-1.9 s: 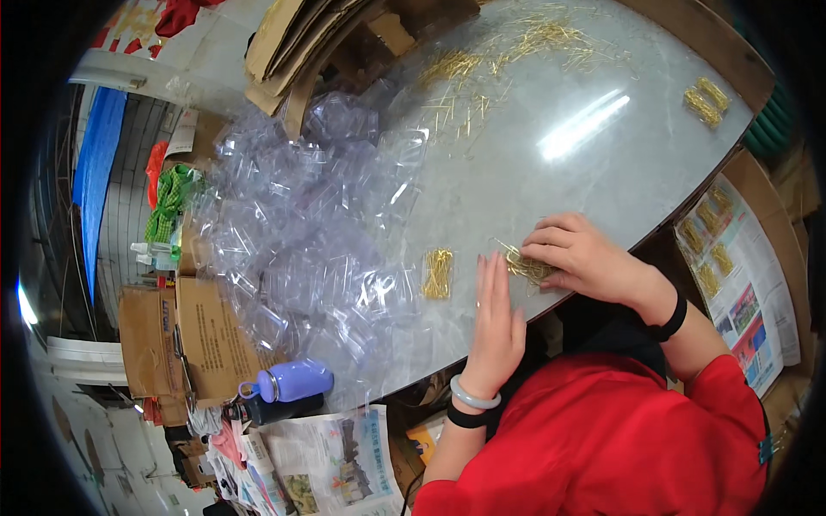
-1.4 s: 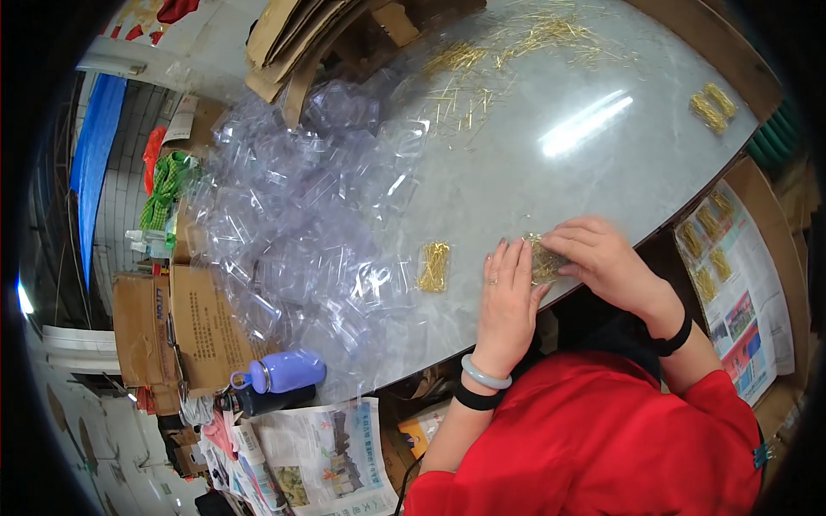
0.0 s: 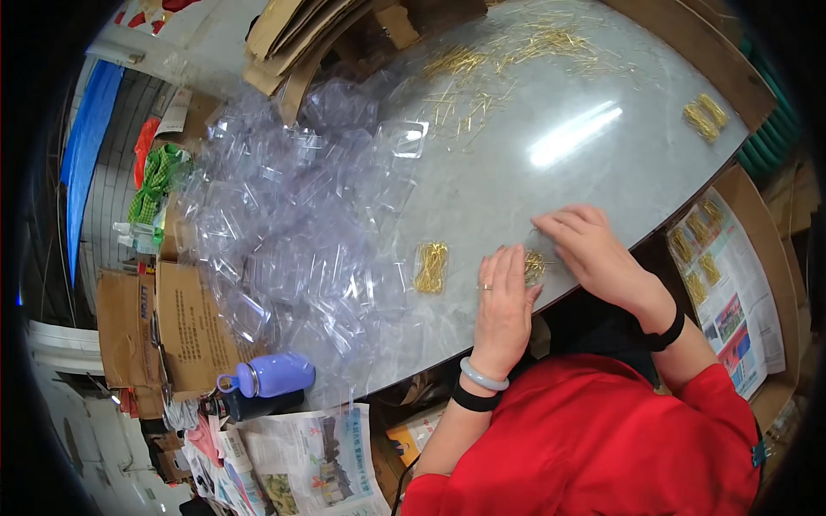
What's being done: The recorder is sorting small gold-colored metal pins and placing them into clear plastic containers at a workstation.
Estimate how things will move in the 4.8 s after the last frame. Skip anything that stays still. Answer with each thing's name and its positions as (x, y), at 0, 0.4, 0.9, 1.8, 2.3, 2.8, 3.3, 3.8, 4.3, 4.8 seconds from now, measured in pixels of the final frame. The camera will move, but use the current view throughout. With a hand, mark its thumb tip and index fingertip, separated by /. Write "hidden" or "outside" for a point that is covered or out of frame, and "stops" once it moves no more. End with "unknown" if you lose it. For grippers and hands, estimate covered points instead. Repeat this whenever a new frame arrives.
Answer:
bunch of gold pins: (533, 266) (532, 268) (517, 279) (535, 265) (533, 263) (535, 265) (537, 268) stops
left hand: (535, 285)/(518, 243) (531, 283)/(516, 244) (501, 312)/(489, 245) (529, 293)/(507, 243) (519, 292)/(514, 242) (517, 289)/(507, 239) (525, 294)/(511, 246) (526, 295)/(521, 249) (543, 293)/(534, 258) (541, 290)/(533, 258)
right hand: (559, 256)/(539, 229) (568, 276)/(540, 246) (539, 288)/(524, 263) (562, 263)/(542, 227) (548, 289)/(527, 231) (542, 284)/(521, 253) (552, 282)/(534, 239) (519, 163)/(496, 146) (537, 207)/(517, 188) (541, 221)/(527, 206)

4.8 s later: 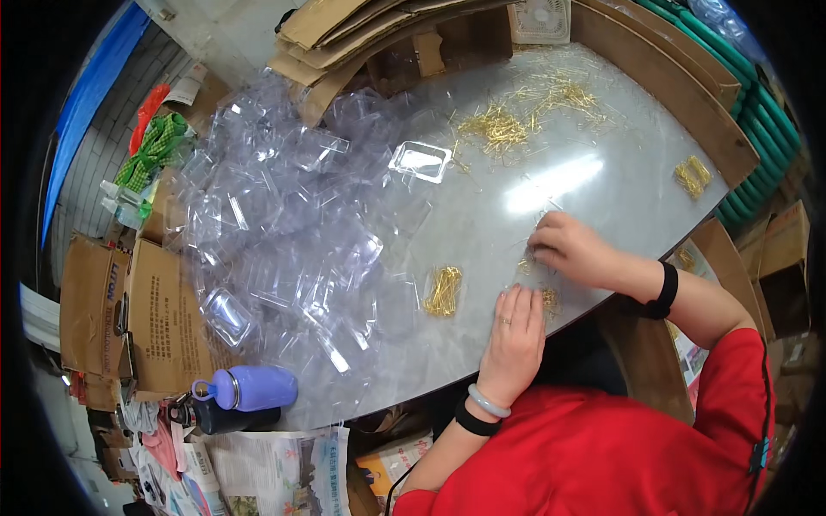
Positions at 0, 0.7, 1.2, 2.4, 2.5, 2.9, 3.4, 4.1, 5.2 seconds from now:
bunch of gold pins: (549, 302) (549, 302) (544, 297) (539, 295) (539, 295) (538, 304) (535, 307) (526, 309) (516, 312)
left hand: (539, 322)/(536, 291) (537, 328)/(537, 298) (540, 329)/(535, 300) (538, 324)/(512, 278) (537, 325)/(513, 276) (534, 324)/(518, 272) (530, 322)/(515, 280) (522, 327)/(506, 277) (524, 337)/(501, 283)
right hand: (543, 258)/(531, 243) (572, 244)/(569, 215) (561, 264)/(555, 251) (581, 296)/(569, 268) (581, 302)/(570, 279) (553, 270)/(536, 260) (544, 280)/(526, 250) (533, 317)/(523, 270) (532, 320)/(516, 292)

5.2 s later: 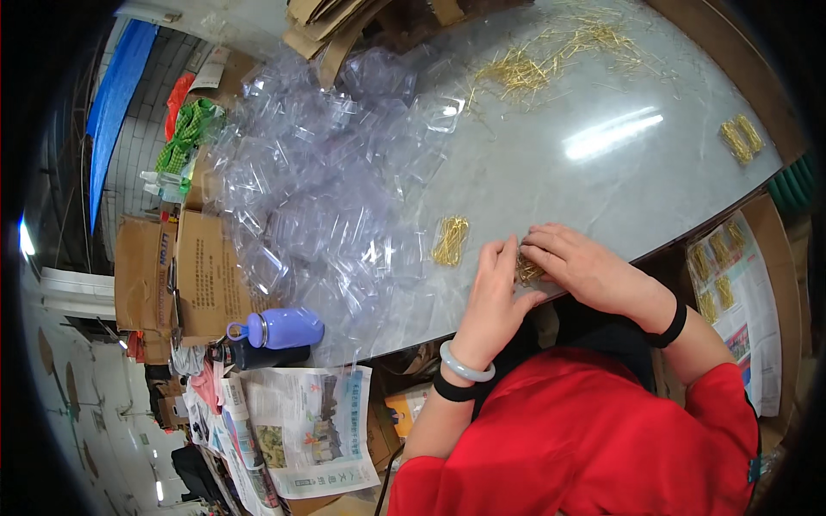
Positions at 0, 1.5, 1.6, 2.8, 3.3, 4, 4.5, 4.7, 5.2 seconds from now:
bunch of gold pins: (528, 267) (540, 256) (536, 257) (538, 254) (527, 262) (524, 341) (517, 265) stops
clear plastic tray of gold pins: (449, 241) (449, 241) (449, 241) (484, 264) (536, 336) (523, 343) (514, 267) stops
left hand: (536, 294)/(514, 235) (533, 276)/(522, 235) (532, 274)/(523, 235) (477, 296)/(486, 299) (519, 356)/(533, 353) (517, 356)/(521, 359) (516, 288)/(481, 246) (529, 289)/(498, 241) (533, 287)/(505, 248)
right hand: (545, 278)/(528, 246) (554, 271)/(548, 224) (548, 274)/(540, 227) (566, 259)/(549, 232) (558, 266)/(535, 241) (547, 343)/(523, 319) (530, 276)/(521, 225) (541, 297)/(538, 242) (548, 258)/(533, 229)

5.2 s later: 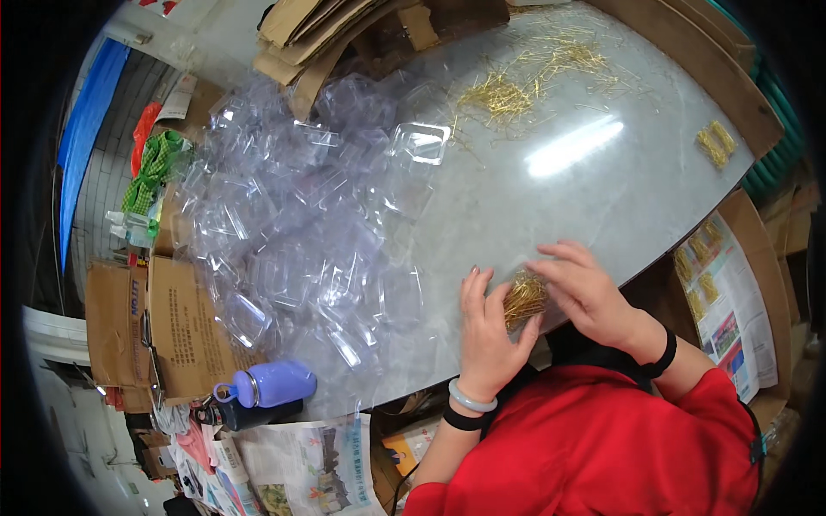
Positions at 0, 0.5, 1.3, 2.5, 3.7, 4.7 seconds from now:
bunch of gold pins: (524, 298) (517, 296) (522, 291) (518, 291) (529, 279) (535, 293)
clear plastic tray of gold pins: (524, 299) (519, 298) (523, 295) (519, 294) (530, 279) (535, 294)
left hand: (535, 316)/(505, 280) (531, 315)/(497, 277) (531, 314)/(502, 277) (528, 311)/(503, 275) (524, 307)/(489, 276) (553, 314)/(515, 272)
right hand: (550, 286)/(535, 259) (548, 293)/(537, 272) (550, 308)/(547, 286) (536, 298)/(530, 259) (569, 286)/(566, 264) (559, 276)/(543, 262)

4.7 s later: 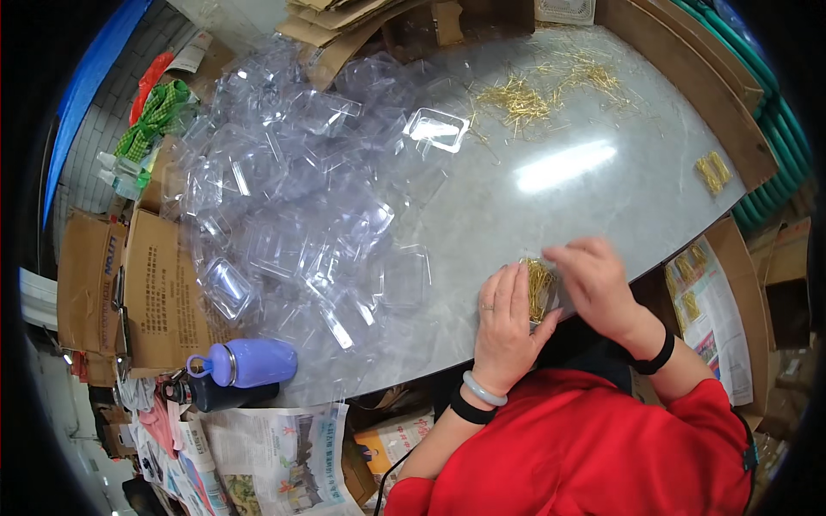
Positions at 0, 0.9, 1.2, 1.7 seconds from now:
right hand: (563, 273)/(551, 256) (547, 250)/(544, 245) (541, 260)/(539, 258) (541, 290)/(527, 259)

